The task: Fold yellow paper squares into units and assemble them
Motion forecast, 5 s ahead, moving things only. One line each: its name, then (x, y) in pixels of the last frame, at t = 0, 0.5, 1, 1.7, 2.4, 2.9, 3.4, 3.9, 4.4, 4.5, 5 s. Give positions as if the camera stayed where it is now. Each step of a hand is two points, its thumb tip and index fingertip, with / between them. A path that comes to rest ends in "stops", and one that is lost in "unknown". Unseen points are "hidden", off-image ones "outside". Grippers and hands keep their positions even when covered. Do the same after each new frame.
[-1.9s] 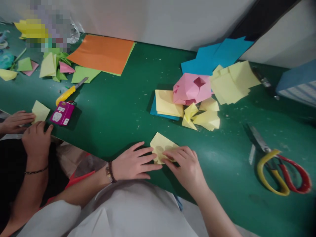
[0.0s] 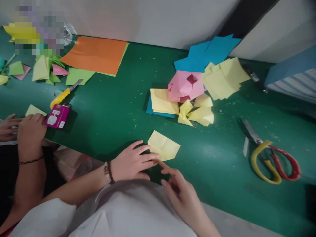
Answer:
left hand: (152, 179)/(157, 163) (152, 179)/(156, 164) (152, 184)/(161, 154) (150, 176)/(157, 157) (151, 178)/(155, 160) (152, 177)/(156, 160) (153, 180)/(162, 162) stops
right hand: (165, 180)/(163, 175) (178, 171)/(180, 166) (162, 162)/(162, 166) (174, 166)/(167, 165) (175, 163)/(169, 164) (173, 157)/(169, 154) (172, 156)/(166, 154) (173, 155)/(166, 153) (172, 155)/(166, 152) (172, 155)/(166, 152) (170, 178)/(167, 173)

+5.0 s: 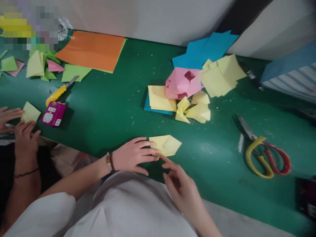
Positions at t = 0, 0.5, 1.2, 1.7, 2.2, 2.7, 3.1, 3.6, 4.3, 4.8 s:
pale yellow folded paper square: (165, 145) (165, 146) (165, 146) (165, 147) (165, 146) (162, 148) (161, 149) (160, 149) (158, 146) (158, 146)
left hand: (150, 178)/(159, 158) (150, 174)/(159, 159) (150, 177)/(158, 159) (151, 174)/(162, 154) (152, 174)/(161, 152) (148, 172)/(154, 156) (153, 174)/(155, 155) (153, 171)/(152, 160) (149, 170)/(155, 157) (150, 171)/(158, 157)
right hand: (167, 174)/(164, 169) (165, 172)/(161, 159) (164, 174)/(162, 164) (173, 161)/(173, 160) (157, 161)/(155, 164) (180, 156)/(172, 155) (178, 159)/(171, 156) (172, 164)/(164, 160) (166, 150)/(164, 149) (165, 146)/(163, 146)

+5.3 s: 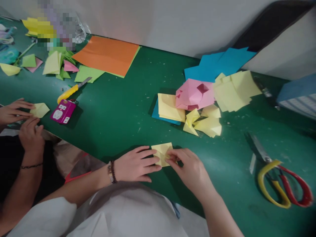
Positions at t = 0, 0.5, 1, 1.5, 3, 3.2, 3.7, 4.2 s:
pale yellow folded paper square: (162, 155) (162, 155) (162, 154) (164, 154) (164, 155) (165, 155) (164, 157) (166, 160)
left hand: (152, 181)/(160, 168) (152, 182)/(160, 168) (152, 182)/(160, 168) (152, 182)/(161, 168) (152, 182)/(163, 162) (151, 183)/(164, 166) (157, 159)/(162, 145) (160, 156)/(166, 145)
right hand: (170, 157)/(168, 156) (168, 157)/(168, 159) (173, 160)/(170, 159) (166, 185)/(163, 171) (161, 170)/(159, 172) (176, 164)/(177, 159) (176, 159)/(174, 158) (177, 166)/(172, 161)

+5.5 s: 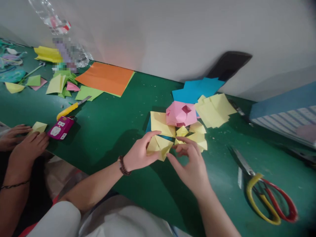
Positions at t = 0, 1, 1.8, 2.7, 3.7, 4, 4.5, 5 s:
pale yellow folded paper square: (160, 147) (168, 149) (167, 148) (159, 144) (169, 154) (172, 157) stops
left hand: (160, 152)/(161, 133) (161, 157)/(164, 134) (167, 152)/(166, 138) (157, 139)/(163, 139) (160, 146)/(168, 145) (168, 157)/(173, 147) (168, 157)/(173, 147) (169, 154)/(166, 143)
right hand: (172, 153)/(177, 152) (179, 148)/(179, 140) (174, 153)/(173, 149) (167, 155)/(159, 149) (174, 154)/(172, 149) (176, 155)/(176, 150) (172, 154)/(171, 150) (172, 149)/(172, 148)

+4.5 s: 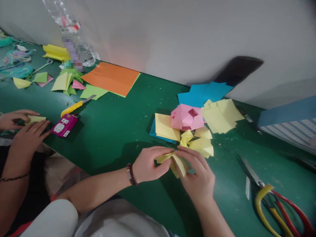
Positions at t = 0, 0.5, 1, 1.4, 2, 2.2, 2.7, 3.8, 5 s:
pale yellow folded paper square: (175, 163) (175, 160) (176, 161) (176, 161) (175, 163) (169, 162) (169, 155) (168, 162) (168, 159)
left hand: (172, 161)/(178, 151) (173, 158)/(170, 146) (170, 154)/(171, 150) (169, 155)/(172, 151) (167, 158)/(170, 154) (163, 157)/(165, 153) (159, 152)/(162, 148) (167, 156)/(166, 155) (170, 155)/(170, 158)
right hand: (176, 158)/(176, 153) (176, 153)/(176, 152) (175, 152)/(177, 149) (175, 154)/(176, 151) (174, 155)/(173, 151) (174, 155)/(175, 146) (180, 150)/(172, 149) (173, 156)/(172, 155) (171, 157)/(169, 153)

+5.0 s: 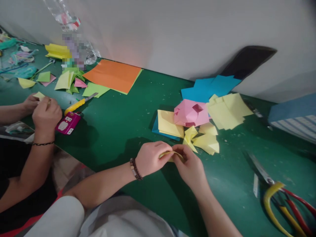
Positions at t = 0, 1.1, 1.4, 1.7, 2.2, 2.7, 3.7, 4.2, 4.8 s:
pale yellow folded paper square: (171, 155) (178, 157) (178, 158) (175, 156) (172, 151) (169, 157) (169, 153) stops
left hand: (173, 152)/(173, 154) (173, 159)/(178, 159) (172, 159)/(179, 158) (169, 153)/(178, 152) (172, 153)/(173, 132) (168, 157)/(177, 134) (170, 150)/(166, 152) (167, 151)/(172, 147) (167, 153)/(172, 147)
right hand: (174, 153)/(172, 149) (178, 155)/(175, 148) (177, 156)/(175, 152) (176, 157)/(173, 149) (178, 150)/(180, 146) (174, 154)/(172, 147) (176, 151)/(178, 149) (179, 153)/(174, 153) (172, 152)/(173, 148)

